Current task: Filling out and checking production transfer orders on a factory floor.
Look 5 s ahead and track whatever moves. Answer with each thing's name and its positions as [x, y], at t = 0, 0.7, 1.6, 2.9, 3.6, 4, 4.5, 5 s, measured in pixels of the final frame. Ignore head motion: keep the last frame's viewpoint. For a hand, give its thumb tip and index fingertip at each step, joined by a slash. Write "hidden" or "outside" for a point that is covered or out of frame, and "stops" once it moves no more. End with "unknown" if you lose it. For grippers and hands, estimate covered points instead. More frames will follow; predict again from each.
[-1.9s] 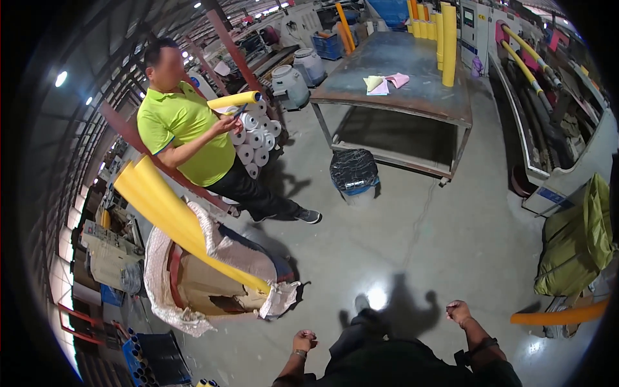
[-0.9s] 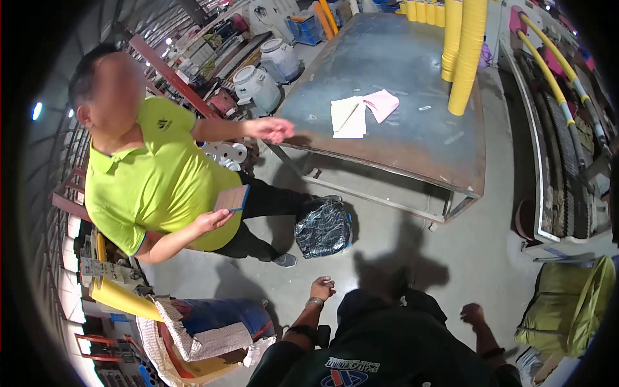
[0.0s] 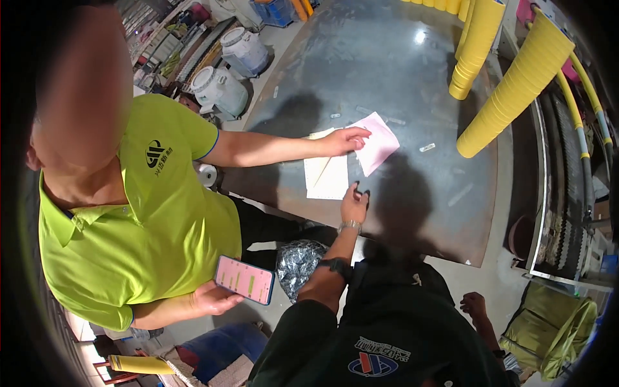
pink paper order forms: [375, 143] [375, 143] [375, 143] [375, 143] [375, 143] [375, 143] [400, 174] [410, 181]
left hand: [368, 196]/[358, 185] [388, 211]/[383, 210] [425, 202]/[421, 183] [418, 195]/[415, 174] [419, 195]/[417, 175] [423, 205]/[424, 184] [409, 205]/[411, 195] [381, 180]/[377, 180]
right hand: [466, 300]/[465, 299] [470, 286]/[469, 285] [469, 278]/[468, 276] [472, 290]/[470, 289] [471, 291]/[469, 290] [453, 235]/[455, 227] [429, 211]/[431, 215] [439, 213]/[442, 216]

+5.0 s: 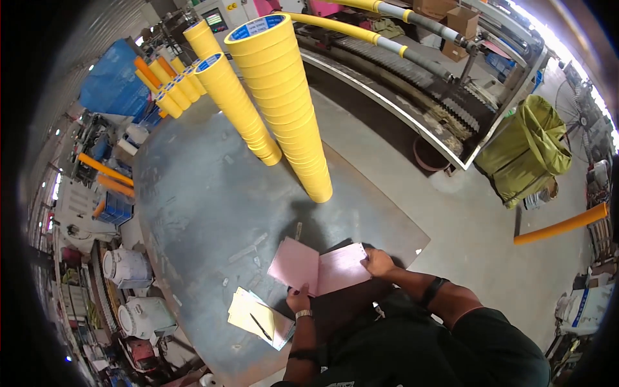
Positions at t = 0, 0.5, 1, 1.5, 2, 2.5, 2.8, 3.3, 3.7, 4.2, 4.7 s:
pink paper order forms: [318, 269] [306, 253] [280, 310] [285, 338] [286, 340] [309, 290] [301, 298] [267, 288] [272, 285] [232, 301] [232, 301]
yellow multi-copy order forms: [258, 317] [258, 317] [258, 317] [258, 317] [258, 317] [258, 317] [258, 317] [258, 317] [235, 321] [229, 323] [212, 344]
left hand: [302, 284]/[301, 287] [266, 276]/[257, 261] [227, 373]/[203, 338] outside outside [302, 304]/[300, 302] [294, 307]/[291, 308] [247, 318]/[230, 317] [256, 324]/[234, 317] [237, 329]/[229, 323] [226, 350]/[221, 350]
right hand: [360, 262]/[364, 258] [374, 233]/[369, 227] [400, 254]/[377, 236] [420, 265]/[403, 249] [425, 271]/[404, 253] [368, 251]/[365, 248] [343, 260]/[340, 259] [310, 270]/[309, 266] [323, 267]/[321, 263] [291, 274]/[276, 265] [283, 310]/[272, 308]

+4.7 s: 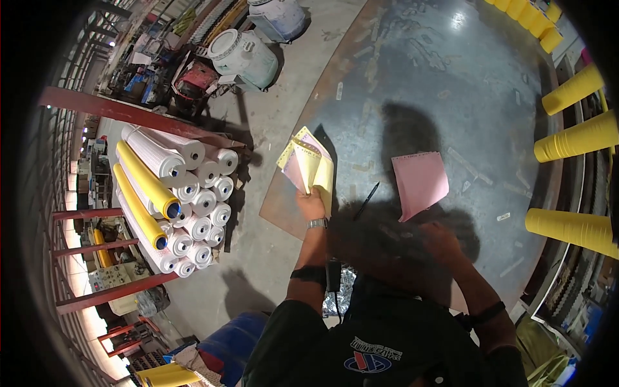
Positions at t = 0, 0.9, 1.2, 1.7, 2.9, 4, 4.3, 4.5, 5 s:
yellow multi-copy order forms: [308, 166] [305, 221] [450, 270] [520, 323] [550, 351] [608, 237] [614, 195] [612, 164] hidden
black pen: [367, 200] [405, 240] [519, 315] [533, 370] hidden hidden hidden hidden hidden
left hand: [314, 189]/[308, 183] [311, 243]/[304, 227] [433, 281]/[436, 276] [517, 322]/[519, 313] [554, 345]/[555, 340] [596, 224]/[592, 225] [610, 178]/[608, 176] [608, 153]/[607, 151] unknown
right hand: [427, 242]/[421, 229] [388, 237]/[388, 232] [482, 286]/[480, 269] [519, 340]/[521, 335] [551, 353]/[554, 347] [606, 247]/[607, 243] [614, 204]/[616, 202] unknown

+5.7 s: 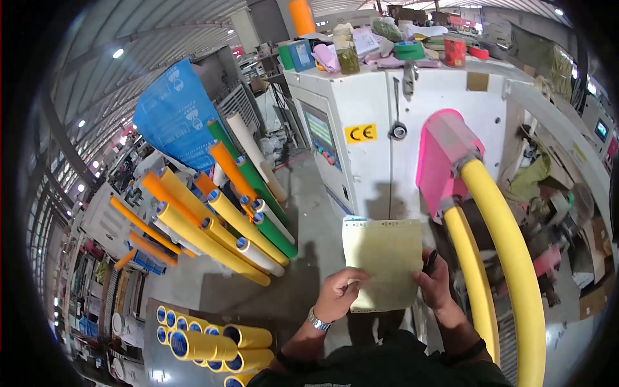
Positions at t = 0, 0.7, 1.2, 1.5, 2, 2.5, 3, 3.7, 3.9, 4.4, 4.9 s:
yellow multi-copy order forms: [383, 264] [412, 64] [383, 24] [374, 35] [373, 49] [366, 41] stops
black pen: [429, 261] [439, 44] outside [371, 7] [371, 39] [383, 31] [394, 60] [389, 62] stops
left hand: [356, 284]/[365, 276] [334, 137]/[339, 123] [314, 174]/[317, 173] [323, 176]/[327, 175] [330, 178]/[334, 178] [330, 175]/[334, 176] [330, 179]/[335, 179] [333, 197]/[337, 198] [332, 193]/[336, 194] [333, 215]/[340, 214] [360, 244]/[365, 245]
right hand: [410, 275]/[409, 252] [427, 49]/[437, 23] [377, 8]/outside [369, 19]/[372, 15] [375, 37]/[370, 28] [387, 33]/[389, 28] [402, 56]/[403, 54] [393, 48]/[396, 46] [396, 47]/[399, 46] [403, 101]/[401, 88] [394, 300]/[404, 296]

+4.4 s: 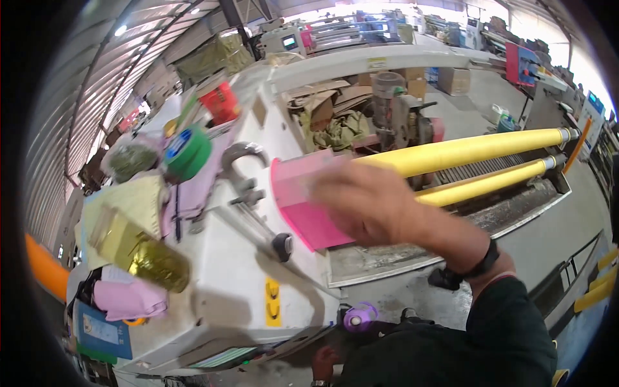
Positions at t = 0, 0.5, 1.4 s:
left hand: [334, 355]/[329, 348] [376, 324]/[374, 319] [434, 259]/[435, 256]
right hand: [332, 212]/[318, 201] [459, 275]/[454, 266] [529, 233]/[527, 226]

